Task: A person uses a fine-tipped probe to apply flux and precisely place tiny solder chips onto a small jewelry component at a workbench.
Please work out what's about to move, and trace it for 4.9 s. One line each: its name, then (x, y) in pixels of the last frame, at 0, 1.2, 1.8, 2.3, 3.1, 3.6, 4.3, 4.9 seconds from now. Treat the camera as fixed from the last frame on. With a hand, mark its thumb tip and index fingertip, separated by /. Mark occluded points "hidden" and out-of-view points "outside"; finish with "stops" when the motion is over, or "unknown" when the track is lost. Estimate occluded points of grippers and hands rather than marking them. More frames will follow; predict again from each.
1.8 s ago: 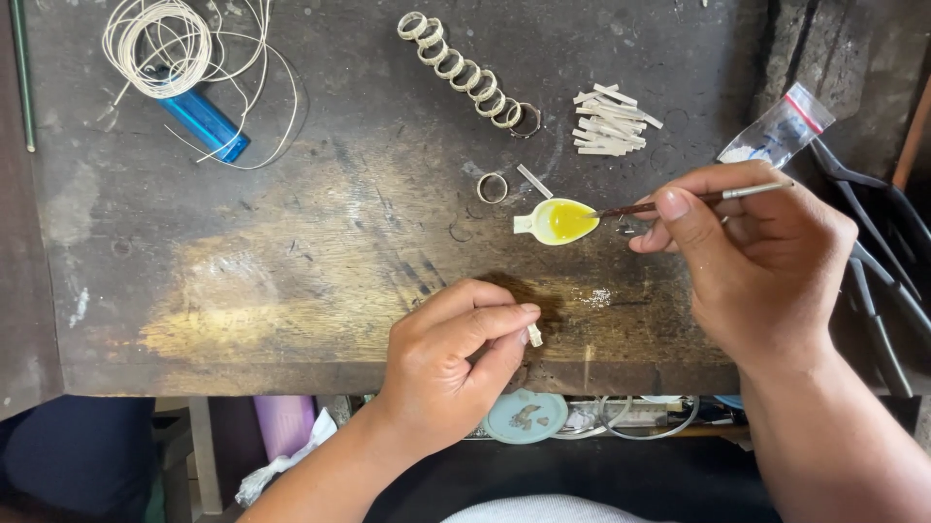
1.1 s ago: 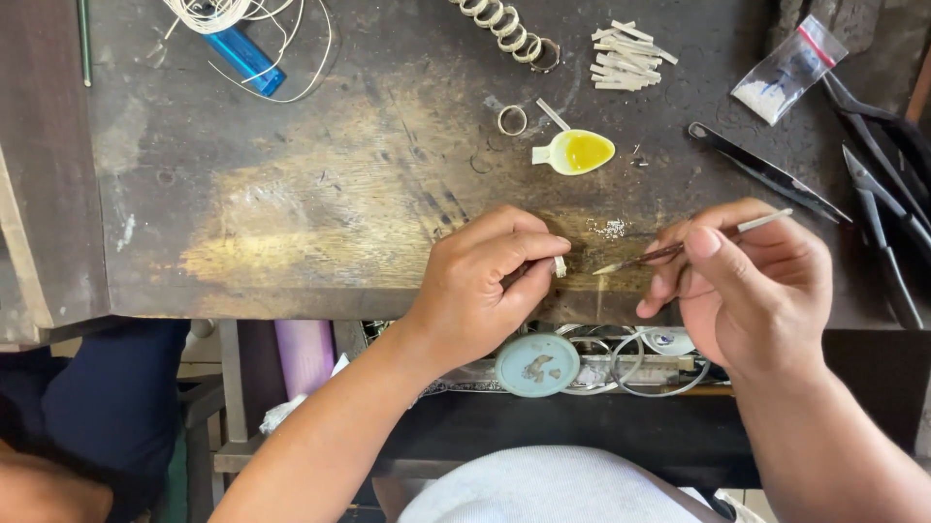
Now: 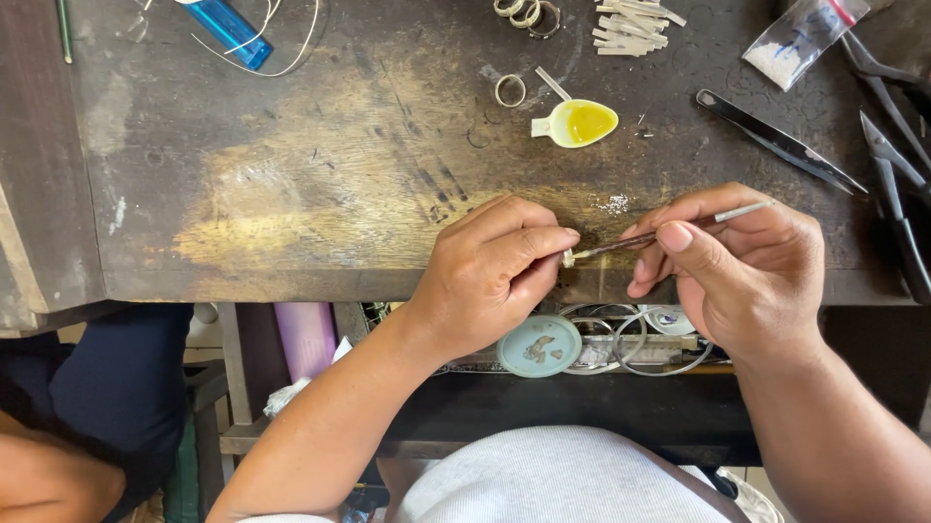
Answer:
thin brush with dark red and silver handle: (671, 231) (696, 78) (732, 77) (693, 230) (678, 232) (698, 229) (742, 189) (727, 194)
small whitish silver ring: (567, 257) (576, 231) (570, 236) (569, 254) (570, 257) (570, 254) (585, 227) (587, 227)
left hand: (559, 242)/(570, 238) (568, 237)/(565, 230) (559, 232)/(567, 223) (555, 240)/(574, 237) (559, 241)/(575, 237) (558, 239)/(577, 232) (579, 237)/(576, 229) (580, 233)/(578, 226)
right hand: (665, 229)/(659, 253) (669, 78)/(671, 80) (709, 78)/(703, 88) (693, 229)/(678, 228) (669, 233)/(659, 255) (698, 228)/(682, 260) (729, 185)/(725, 177) (714, 194)/(718, 180)

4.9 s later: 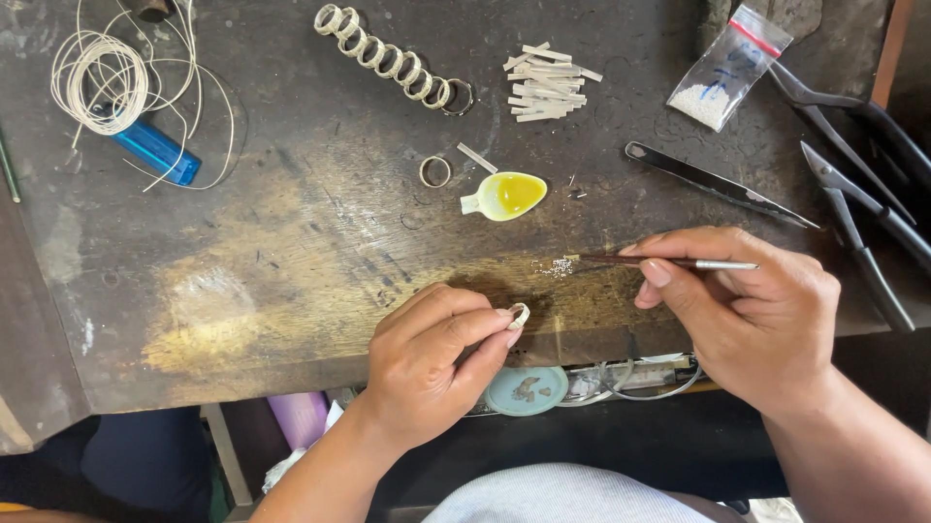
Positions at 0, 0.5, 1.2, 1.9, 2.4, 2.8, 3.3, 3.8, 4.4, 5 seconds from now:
thin brush with dark red and silver handle: (660, 261) (665, 260) (669, 261) (630, 324) (614, 312) (612, 319) (614, 320) (628, 311) stops
small whitish silver ring: (518, 315) (517, 316) (518, 320) (514, 344) (514, 351) (513, 353) (513, 355) (518, 336) (513, 332) (510, 332)
left hand: (514, 320)/(507, 319) (514, 321)/(507, 322) (512, 324)/(505, 324) (504, 329)/(509, 330) (504, 333)/(509, 335) (503, 335)/(507, 338) (505, 335)/(509, 340) (516, 342)/(505, 344) (519, 342)/(505, 348) (519, 344)/(505, 351)
right hand: (648, 261)/(649, 247) (654, 257)/(653, 246) (655, 257)/(656, 249) (638, 324)/(631, 334) (616, 315)/(612, 311) (611, 323)/(602, 314) (615, 332)/(602, 306) (631, 315)/(627, 316) (619, 322)/(609, 308) (622, 322)/(611, 312)

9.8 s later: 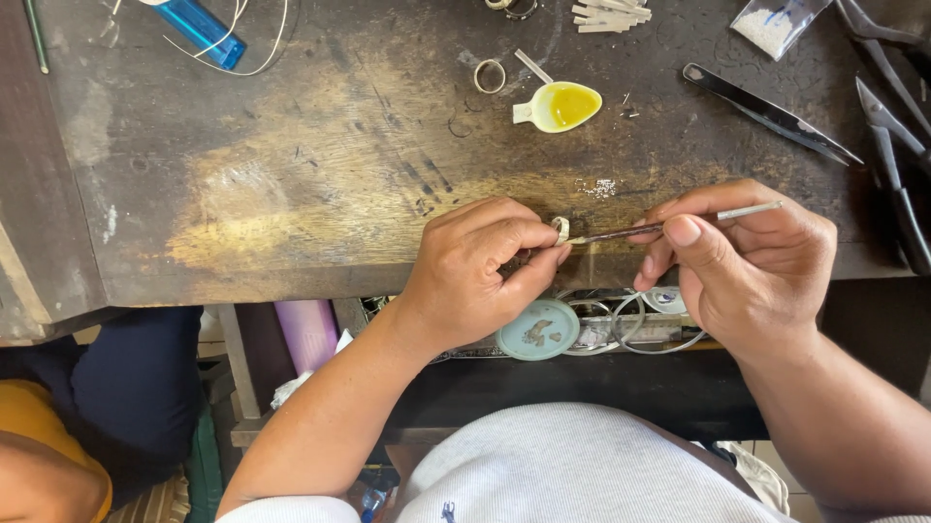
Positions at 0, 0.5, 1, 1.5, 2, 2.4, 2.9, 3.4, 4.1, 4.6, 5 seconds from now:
thin brush with dark red and silver handle: (673, 224) (742, 168) (720, 167) (732, 171) (668, 221) (663, 217) (665, 217) (666, 217) (678, 209) (683, 212) (691, 213)
small whitish silver ring: (560, 228) (565, 221) (562, 209) (556, 213) (554, 220) (555, 219) (554, 220) (555, 219) (561, 221) (562, 228) (566, 228)
left hand: (566, 241)/(553, 244) (554, 225)/(552, 222) (559, 219)/(553, 218) (560, 222)/(547, 225) (560, 232)/(546, 235) (560, 231)/(546, 235) (560, 231)/(546, 235) (560, 231)/(546, 235) (558, 229)/(553, 230) (552, 231)/(550, 228) (562, 231)/(556, 227)
right hand: (676, 228)/(662, 225) (732, 165)/(727, 159) (711, 165)/(710, 159) (726, 169)/(720, 164) (666, 229)/(657, 212) (658, 224)/(651, 208) (658, 226)/(654, 207) (660, 224)/(656, 209) (681, 207)/(668, 206) (691, 214)/(672, 208) (703, 219)/(676, 212)

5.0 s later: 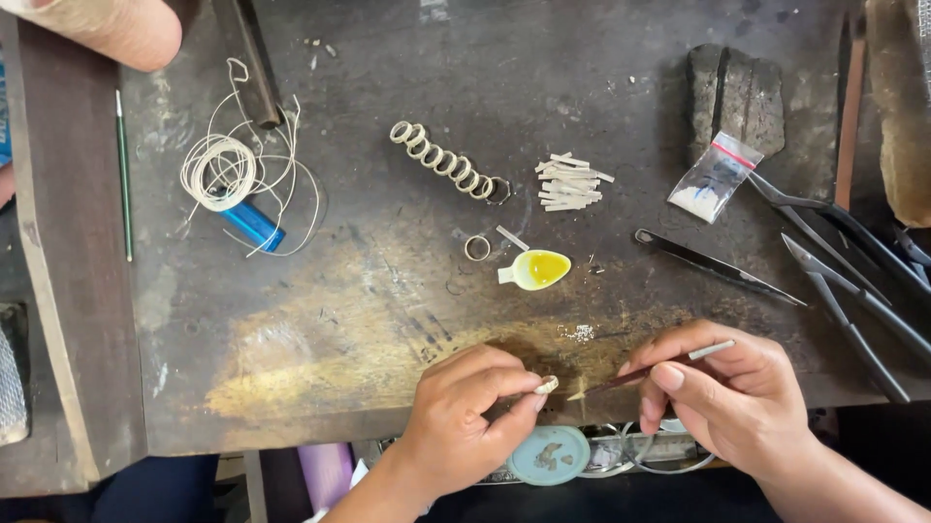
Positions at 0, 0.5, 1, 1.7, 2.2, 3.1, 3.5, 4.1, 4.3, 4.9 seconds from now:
thin brush with dark red and silver handle: (652, 369) (654, 367) (650, 382) (627, 378) (629, 374) (621, 283) (609, 280) (634, 293) (659, 297) (673, 324)
small whitish silver ring: (545, 385) (544, 383) (541, 384) (529, 392) (526, 379) (538, 373) (541, 374) (544, 372) (542, 368) (553, 355)
left hand: (542, 386)/(536, 385) (542, 386)/(533, 383) (540, 389)/(534, 392) (526, 401)/(523, 401) (530, 395)/(525, 391) (541, 386)/(538, 379) (543, 385)/(537, 377) (549, 383)/(543, 378) (546, 380)/(544, 379) (561, 369)/(552, 366)
right hand: (662, 376)/(640, 367) (669, 373)/(645, 364) (662, 377)/(642, 380) (633, 370)/(630, 369) (631, 368)/(629, 364) (625, 272)/(614, 279) (616, 272)/(603, 275) (637, 283)/(624, 290) (660, 284)/(647, 295) (684, 312)/(666, 321)

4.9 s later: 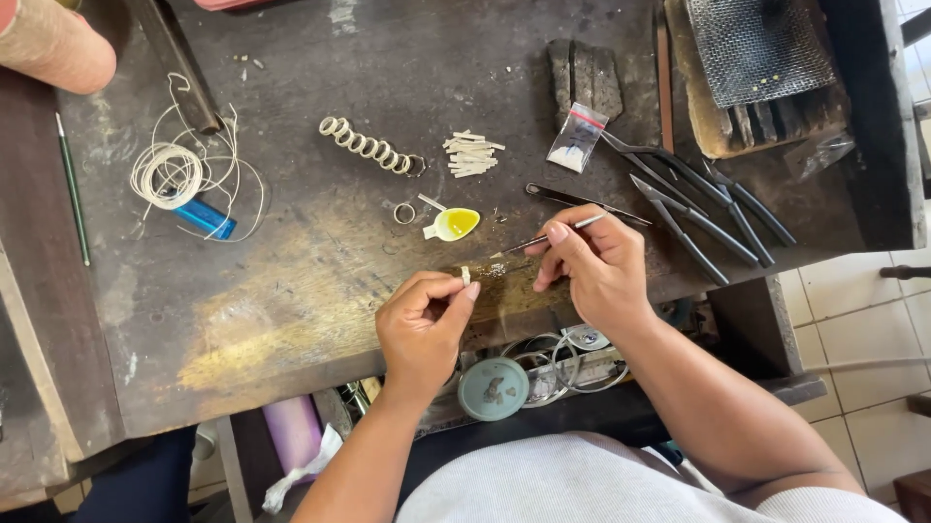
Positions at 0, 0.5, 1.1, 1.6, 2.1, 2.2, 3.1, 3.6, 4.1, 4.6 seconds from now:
thin brush with dark red and silver handle: (547, 237) (535, 255) (524, 259) (524, 261) (511, 194) (504, 192) (494, 192) (547, 243) (541, 258) (528, 265)
small whitish silver ring: (465, 275) (457, 276) (453, 276) (452, 276) (459, 282) (458, 282) (457, 282) (466, 292) (469, 299) (472, 303)
right hand: (552, 226)/(543, 236) (546, 247)/(539, 249) (531, 258)/(526, 252) (533, 259)/(525, 253) (507, 183)/(507, 192) (496, 182)/(495, 192) (492, 179)/(490, 191) (550, 231)/(544, 241) (546, 242)/(541, 251) (532, 253)/(530, 259)

